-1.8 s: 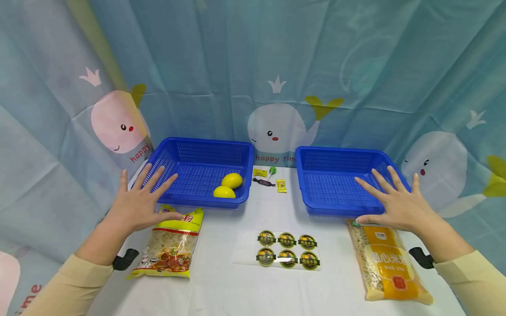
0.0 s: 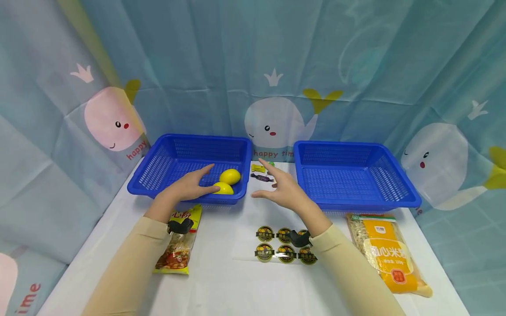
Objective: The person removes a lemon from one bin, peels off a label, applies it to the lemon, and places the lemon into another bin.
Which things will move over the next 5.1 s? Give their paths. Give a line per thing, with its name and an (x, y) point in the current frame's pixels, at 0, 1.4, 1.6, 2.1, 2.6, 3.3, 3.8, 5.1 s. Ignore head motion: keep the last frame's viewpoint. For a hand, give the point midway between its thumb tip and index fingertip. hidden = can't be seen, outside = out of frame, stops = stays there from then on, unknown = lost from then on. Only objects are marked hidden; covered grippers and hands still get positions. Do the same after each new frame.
yellow lemon: (223, 189) (217, 186) (215, 181) (216, 176) (239, 181) (266, 196) (272, 205) (271, 197)
left hand: (210, 176) (210, 184) (208, 179) (209, 172) (229, 176) (256, 194) (261, 203) (260, 197)
right hand: (250, 177) (233, 186) (234, 186) (240, 182) (246, 184) (265, 196) (271, 207) (271, 198)

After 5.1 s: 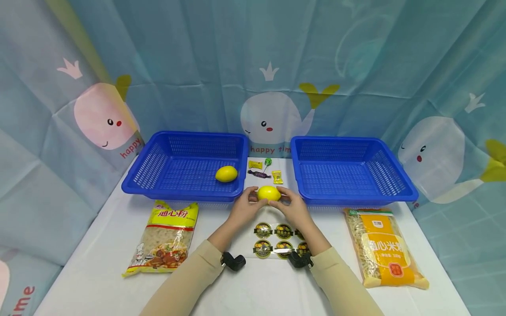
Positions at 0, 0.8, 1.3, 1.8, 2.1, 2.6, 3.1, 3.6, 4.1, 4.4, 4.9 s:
round black and gold sticker: (263, 230) (263, 230) (263, 230) (263, 230) (263, 230) (265, 231) (264, 226) (265, 226) (265, 222) (261, 221) (256, 221)
left hand: (258, 195) (258, 198) (257, 200) (251, 207) (253, 214) (255, 223) (257, 223) (258, 224) (256, 221) (253, 221) (251, 220)
right hand: (268, 195) (270, 198) (271, 199) (273, 217) (273, 230) (274, 229) (272, 224) (272, 224) (271, 225) (272, 224) (269, 207)

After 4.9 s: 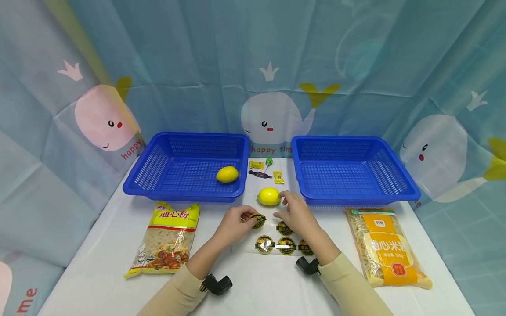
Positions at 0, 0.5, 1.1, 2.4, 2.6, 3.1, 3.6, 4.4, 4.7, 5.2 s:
yellow lemon: (269, 197) (269, 197) (270, 203) (271, 216) (271, 213) stops
round black and gold sticker: (258, 221) (256, 222) (261, 220) (263, 218) (265, 216) (266, 214) (271, 209) (273, 210) stops
left hand: (252, 220) (252, 220) (256, 218) (261, 215) (260, 216) (261, 213) (260, 213) (261, 213) stops
right hand: (271, 207) (259, 197) (266, 199) (265, 210) (267, 208) (268, 208) stops

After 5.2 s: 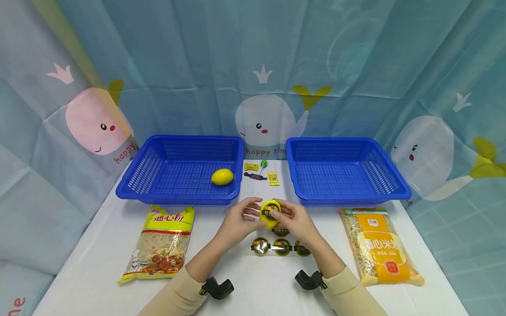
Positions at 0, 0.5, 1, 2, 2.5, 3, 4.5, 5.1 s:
yellow lemon: (270, 214) (270, 215) (269, 216) (267, 216) (267, 218) (268, 216) (304, 182) (345, 170)
round black and gold sticker: (270, 212) (271, 212) (271, 213) (267, 215) (265, 215) (266, 215) (304, 175) hidden
left hand: (260, 213) (262, 214) (262, 216) (255, 210) (257, 212) (258, 213) (294, 177) (282, 178)
right hand: (266, 207) (264, 208) (260, 211) (265, 210) (264, 211) (298, 197) (400, 187) (399, 187)

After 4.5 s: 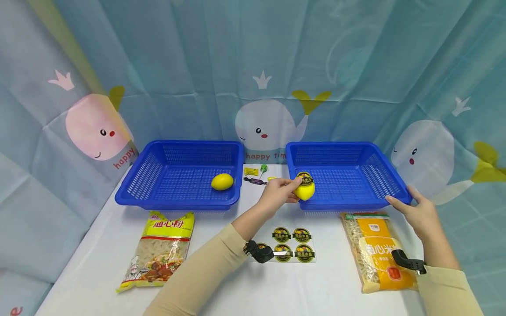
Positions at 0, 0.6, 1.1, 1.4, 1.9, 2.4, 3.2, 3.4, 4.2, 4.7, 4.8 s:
yellow lemon: (304, 187) (346, 174) stops
yellow lemon: (222, 182) (222, 182) (222, 182) (222, 182) (222, 182) (222, 182) (224, 178) (223, 172) (229, 181) (256, 196) (259, 199)
left hand: (294, 182) (283, 182) (258, 168) (235, 158) (219, 156) (219, 168) (219, 177) (218, 170) (223, 176) (246, 194) (248, 197)
right hand: (401, 190) (400, 191) (383, 177) (345, 171) (267, 175) (230, 188) (227, 190) (228, 190) (242, 184) (258, 194) (261, 196)

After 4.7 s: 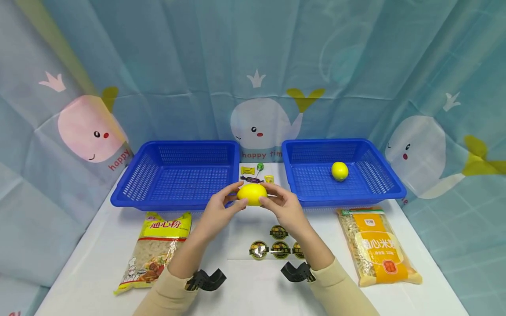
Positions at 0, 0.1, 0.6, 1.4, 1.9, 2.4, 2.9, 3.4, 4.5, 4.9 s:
yellow lemon: (252, 194) (255, 197) (261, 208) (262, 203) stops
round black and gold sticker: (259, 250) (259, 250) (259, 250) (259, 250) (259, 250) (259, 250) (259, 250) (253, 241) (251, 240) (249, 236)
left hand: (242, 193) (244, 196) (251, 207) (252, 202) (253, 204) (249, 217) (250, 240) (250, 245) (248, 243) (247, 239)
right hand: (254, 192) (257, 194) (263, 207) (263, 201) (264, 201) (269, 216) (272, 233) (269, 233) (268, 222) (261, 202)

